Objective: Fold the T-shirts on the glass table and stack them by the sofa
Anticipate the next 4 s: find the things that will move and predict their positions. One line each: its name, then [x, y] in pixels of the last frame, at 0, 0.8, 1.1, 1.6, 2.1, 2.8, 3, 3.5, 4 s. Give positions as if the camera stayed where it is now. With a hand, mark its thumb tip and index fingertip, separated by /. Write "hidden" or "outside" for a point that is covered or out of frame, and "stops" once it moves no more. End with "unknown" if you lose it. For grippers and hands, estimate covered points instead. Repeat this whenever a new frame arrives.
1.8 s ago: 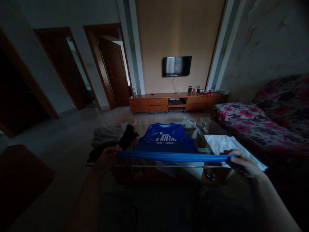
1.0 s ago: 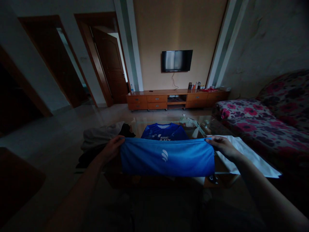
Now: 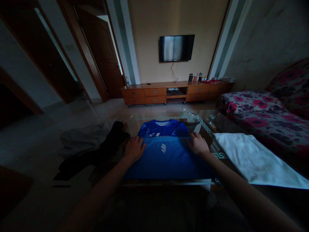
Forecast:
blue T-shirt: [166, 152] [164, 149] [164, 145] [163, 150] [163, 150] [164, 152] stops
left hand: [145, 144]/[143, 140] [152, 151]/[152, 143] [158, 161]/[157, 150] [135, 160]/[131, 150] [135, 161]/[131, 150] [136, 165]/[130, 153] [136, 164]/[130, 154] [157, 152]/[156, 144] [148, 149]/[144, 141]
right hand: [188, 139]/[190, 135] [175, 144]/[179, 137] [160, 157]/[163, 147] [191, 156]/[196, 146] [190, 157]/[196, 146] [192, 160]/[198, 148] [191, 159]/[198, 148] [169, 152]/[173, 142] [181, 148]/[185, 140]

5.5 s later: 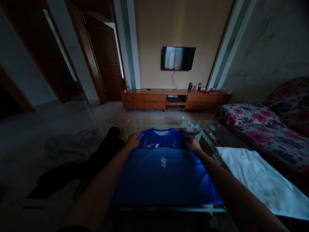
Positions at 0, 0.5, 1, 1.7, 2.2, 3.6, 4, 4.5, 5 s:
left hand: [140, 137]/[138, 135] [143, 136]/[144, 134] [134, 140]/[137, 131] [137, 173]/[145, 169] [138, 181]/[143, 182] [161, 159]/[159, 149] [160, 157]/[158, 147] [159, 157]/[159, 150] [159, 157]/[159, 150]

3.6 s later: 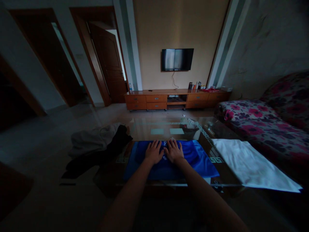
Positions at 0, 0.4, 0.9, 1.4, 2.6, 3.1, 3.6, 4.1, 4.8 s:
left hand: [163, 150]/[162, 142] [162, 149]/[160, 140] [162, 149]/[161, 143] [162, 149]/[161, 143] [161, 149]/[160, 146] [162, 147]/[161, 140] [162, 148]/[160, 140] [149, 147]/[144, 140] [157, 159]/[153, 141]
right hand: [166, 148]/[169, 142] [165, 146]/[167, 141] [166, 147]/[166, 142] [166, 147]/[166, 144] [175, 144]/[176, 146] [171, 145]/[174, 139] [165, 147]/[168, 139] [183, 145]/[187, 138] [173, 151]/[177, 139]

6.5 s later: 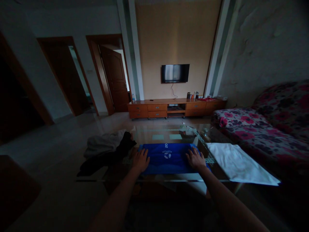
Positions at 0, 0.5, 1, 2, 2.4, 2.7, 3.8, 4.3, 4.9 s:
blue T-shirt: [169, 159] [170, 158] [170, 159] [172, 159] [178, 159] [182, 160] hidden [189, 159] [183, 158]
left hand: [150, 157]/[148, 150] [162, 178]/[163, 163] [162, 180]/[162, 167] [147, 158]/[145, 155] [160, 153]/[161, 147] [162, 161]/[166, 155] [159, 152]/[161, 153] [159, 152]/[161, 154] [161, 155]/[162, 157]
right hand: [187, 155]/[189, 150] [176, 185]/[174, 170] [179, 180]/[177, 167] [167, 158]/[164, 157] [166, 145]/[166, 142] [175, 153]/[177, 142] unknown

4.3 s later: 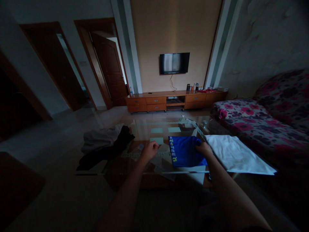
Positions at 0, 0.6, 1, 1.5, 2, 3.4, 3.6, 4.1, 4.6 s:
blue T-shirt: [187, 151] [181, 151] [179, 156] [182, 154] [183, 157] [173, 166] [171, 163] [168, 164] [168, 165]
left hand: [157, 146]/[159, 147] [159, 149]/[160, 150] [164, 151]/[160, 136] [163, 155]/[161, 150] [162, 156]/[160, 154] [171, 155]/[171, 154] [169, 149]/[170, 150] [169, 147]/[169, 147] [168, 147]/[169, 148]
right hand: [196, 148]/[198, 146] [185, 140]/[185, 140] [181, 145]/[178, 135] [189, 140]/[187, 138] [188, 142]/[186, 137] [174, 148]/[173, 147] [173, 145]/[173, 143] [169, 150]/[170, 149] [169, 151]/[171, 151]

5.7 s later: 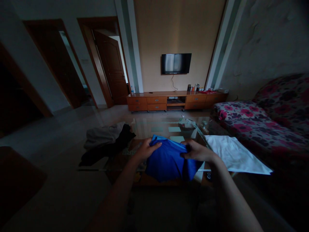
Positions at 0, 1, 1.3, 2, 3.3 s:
blue T-shirt: [171, 160] [172, 171] [166, 135] [164, 155] [166, 156]
left hand: [161, 144]/[160, 144] [156, 149]/[156, 150] [151, 137]/[154, 132] [153, 167]/[152, 168] [153, 150]/[153, 145]
right hand: [182, 156]/[181, 154] [188, 149]/[191, 155] [181, 131]/[180, 131] [175, 164]/[179, 166] [152, 161]/[156, 151]

